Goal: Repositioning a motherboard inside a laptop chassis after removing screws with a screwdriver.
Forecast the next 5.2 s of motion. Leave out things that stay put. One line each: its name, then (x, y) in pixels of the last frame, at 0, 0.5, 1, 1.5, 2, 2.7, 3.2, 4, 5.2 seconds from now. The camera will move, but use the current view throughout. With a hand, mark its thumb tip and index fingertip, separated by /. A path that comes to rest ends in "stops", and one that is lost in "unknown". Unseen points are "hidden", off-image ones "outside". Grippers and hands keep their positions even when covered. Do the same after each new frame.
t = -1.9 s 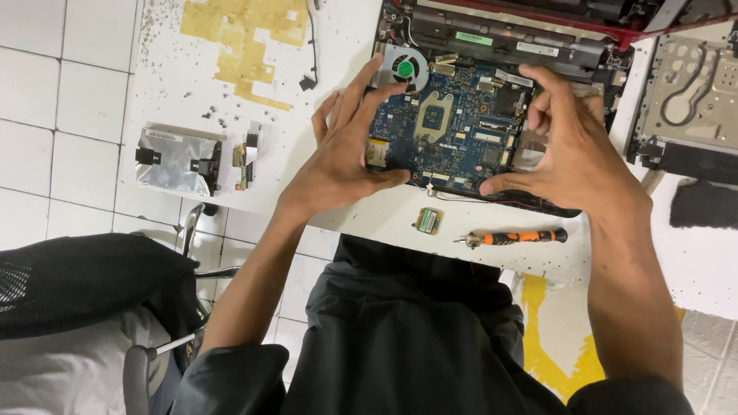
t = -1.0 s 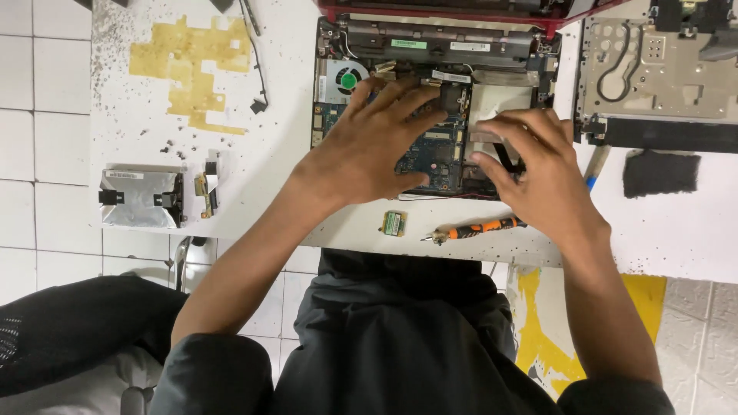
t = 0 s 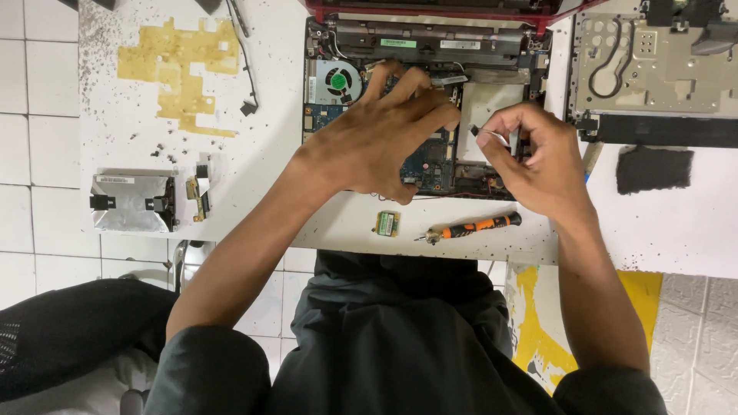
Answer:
black-taped cable with gold connector: (447, 81) (447, 81) (447, 81) (447, 81) (506, 63) (495, 66) (486, 56) (465, 66) (464, 64)
left hand: (406, 207)/(444, 135) (415, 195)/(436, 142) (406, 155)/(412, 125) (351, 126)/(364, 94) (430, 92)/(433, 70) (449, 80)/(439, 81) (459, 77)/(441, 82) (306, 48)/(280, 18) (338, 72)/(301, 40)
right hand: (483, 141)/(486, 135) (477, 130)/(483, 121) (479, 112)/(479, 104) (465, 99)/(463, 61) (494, 65)/(490, 66) (469, 68)/(484, 55) (454, 79)/(472, 66) (464, 75)/(465, 96) (453, 78)/(461, 91)

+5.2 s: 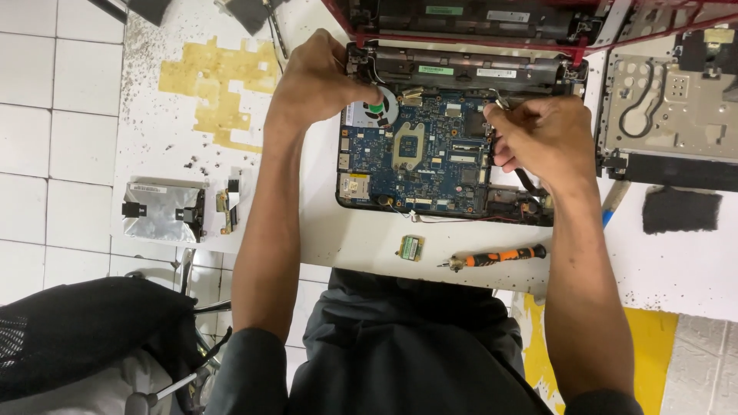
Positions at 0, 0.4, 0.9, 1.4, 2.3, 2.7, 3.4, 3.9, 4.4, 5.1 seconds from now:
left hand: (377, 102)/(343, 68) (388, 100)/(345, 68) (403, 97)/(349, 56) (410, 100)/(353, 56) (365, 182)/(347, 98) (365, 180)/(354, 109) (397, 195)/(391, 155) (416, 211)/(411, 208) (407, 205)/(408, 205) (444, 144)/(453, 121)
right hand: (488, 113)/(495, 126) (489, 113)/(498, 120) (488, 114)/(497, 125) (486, 110)/(494, 131) (492, 181)/(497, 163) (524, 180)/(523, 164) (511, 224)/(516, 214) (513, 218)/(511, 213) (512, 219)/(503, 209) (516, 137)/(524, 123)

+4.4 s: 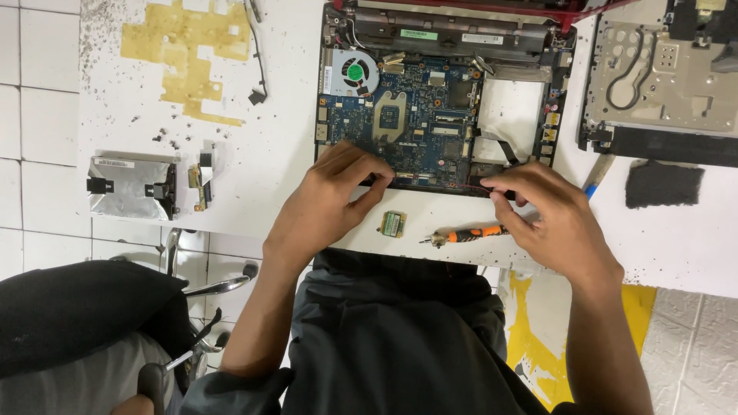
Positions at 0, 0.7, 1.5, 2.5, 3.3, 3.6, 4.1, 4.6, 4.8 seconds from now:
black-taped cable with gold connector: (483, 66) (483, 66) (535, 55) (530, 53) (519, 57) (509, 60) stops
left hand: (386, 180)/(386, 180) (425, 115)/(434, 90) (447, 78)/(482, 50) (454, 91)/(483, 46) (452, 86)/(473, 38) (451, 84)/(471, 46) (485, 90)/(468, 93) (476, 83)/(482, 72) (473, 82)/(478, 64)
right hand: (494, 194)/(485, 183) (499, 107)/(507, 92) (508, 57)/(515, 39) (502, 64)/(508, 50) (508, 56)/(518, 44) (510, 60)/(517, 47) stops

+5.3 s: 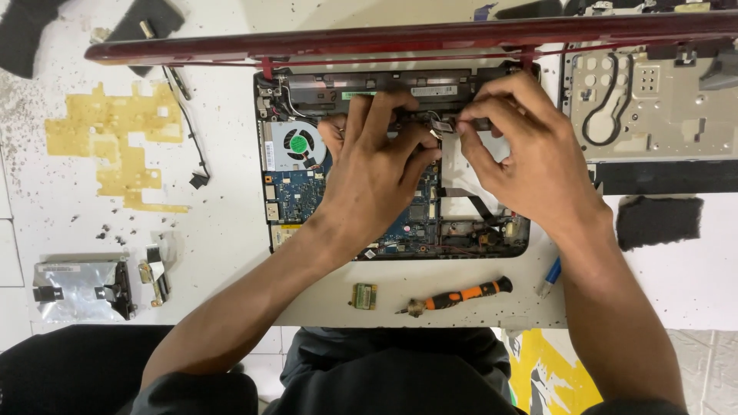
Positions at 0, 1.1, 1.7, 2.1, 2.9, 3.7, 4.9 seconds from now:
black-taped cable with gold connector: (461, 123) (449, 129) (439, 127) (429, 135) (444, 121) (438, 135) (457, 126)
left hand: (438, 150)/(422, 148) (442, 175)/(433, 170) (442, 160)/(434, 165) (441, 157)/(439, 155) (399, 157)/(418, 145) (396, 164)/(406, 160) (420, 136)/(403, 132)
right hand: (461, 130)/(465, 114) (460, 133)/(465, 127) (457, 158)/(454, 127) (441, 154)/(444, 137) (463, 129)/(466, 136) (455, 132)/(460, 140) (462, 134)/(463, 120)

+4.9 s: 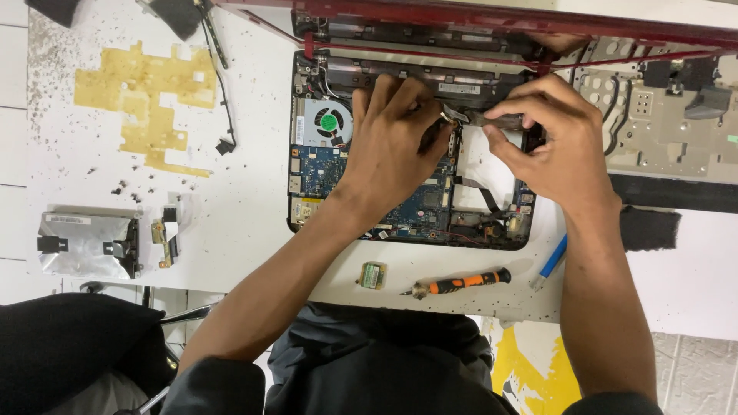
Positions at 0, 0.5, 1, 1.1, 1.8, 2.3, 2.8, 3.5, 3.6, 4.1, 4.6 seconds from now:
black-taped cable with gold connector: (484, 119) (489, 113) (485, 119) (486, 121) (488, 126) (485, 126) (465, 122) (501, 109) (505, 113) (508, 117) (500, 121)
left hand: (449, 125)/(433, 120) (443, 134)/(446, 126) (415, 152)/(447, 122) (418, 152)/(449, 125) (417, 155)/(444, 128) (414, 141)/(451, 128) (409, 150)/(447, 131) (420, 162)/(455, 131) (424, 164)/(452, 128) (425, 159)/(457, 120) (429, 160)/(456, 120)
right hand: (486, 127)/(490, 113) (481, 121)/(490, 119) (472, 131)/(481, 112) (471, 130)/(481, 114) (477, 128)/(470, 119) (496, 129)/(485, 120) (478, 136)/(477, 131) (486, 120)/(484, 118) (489, 121)/(484, 122) (494, 121)/(487, 120) (485, 126)/(481, 107)

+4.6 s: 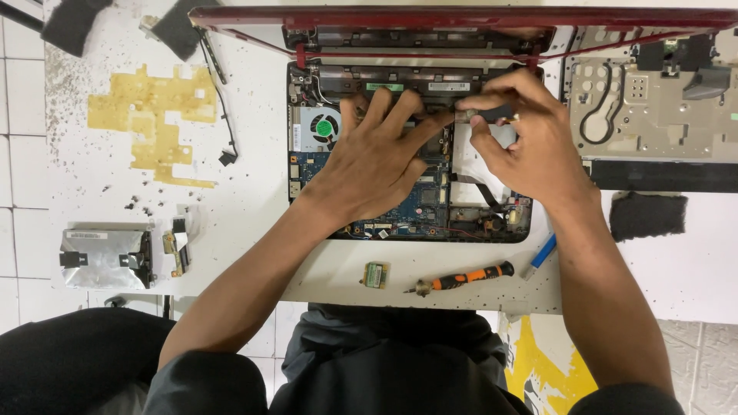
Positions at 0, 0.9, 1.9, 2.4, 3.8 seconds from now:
black-taped cable with gold connector: (487, 113) (470, 117) (458, 117) (472, 120) (441, 137)
left hand: (420, 156)/(443, 115) (426, 162)/(439, 122) (421, 157)/(437, 134) (418, 153)/(447, 122) (406, 161)/(436, 140)
right hand: (473, 118)/(467, 100) (470, 122)/(464, 108) (465, 129)/(461, 112) (464, 128)/(466, 109) (452, 305)/(450, 283)

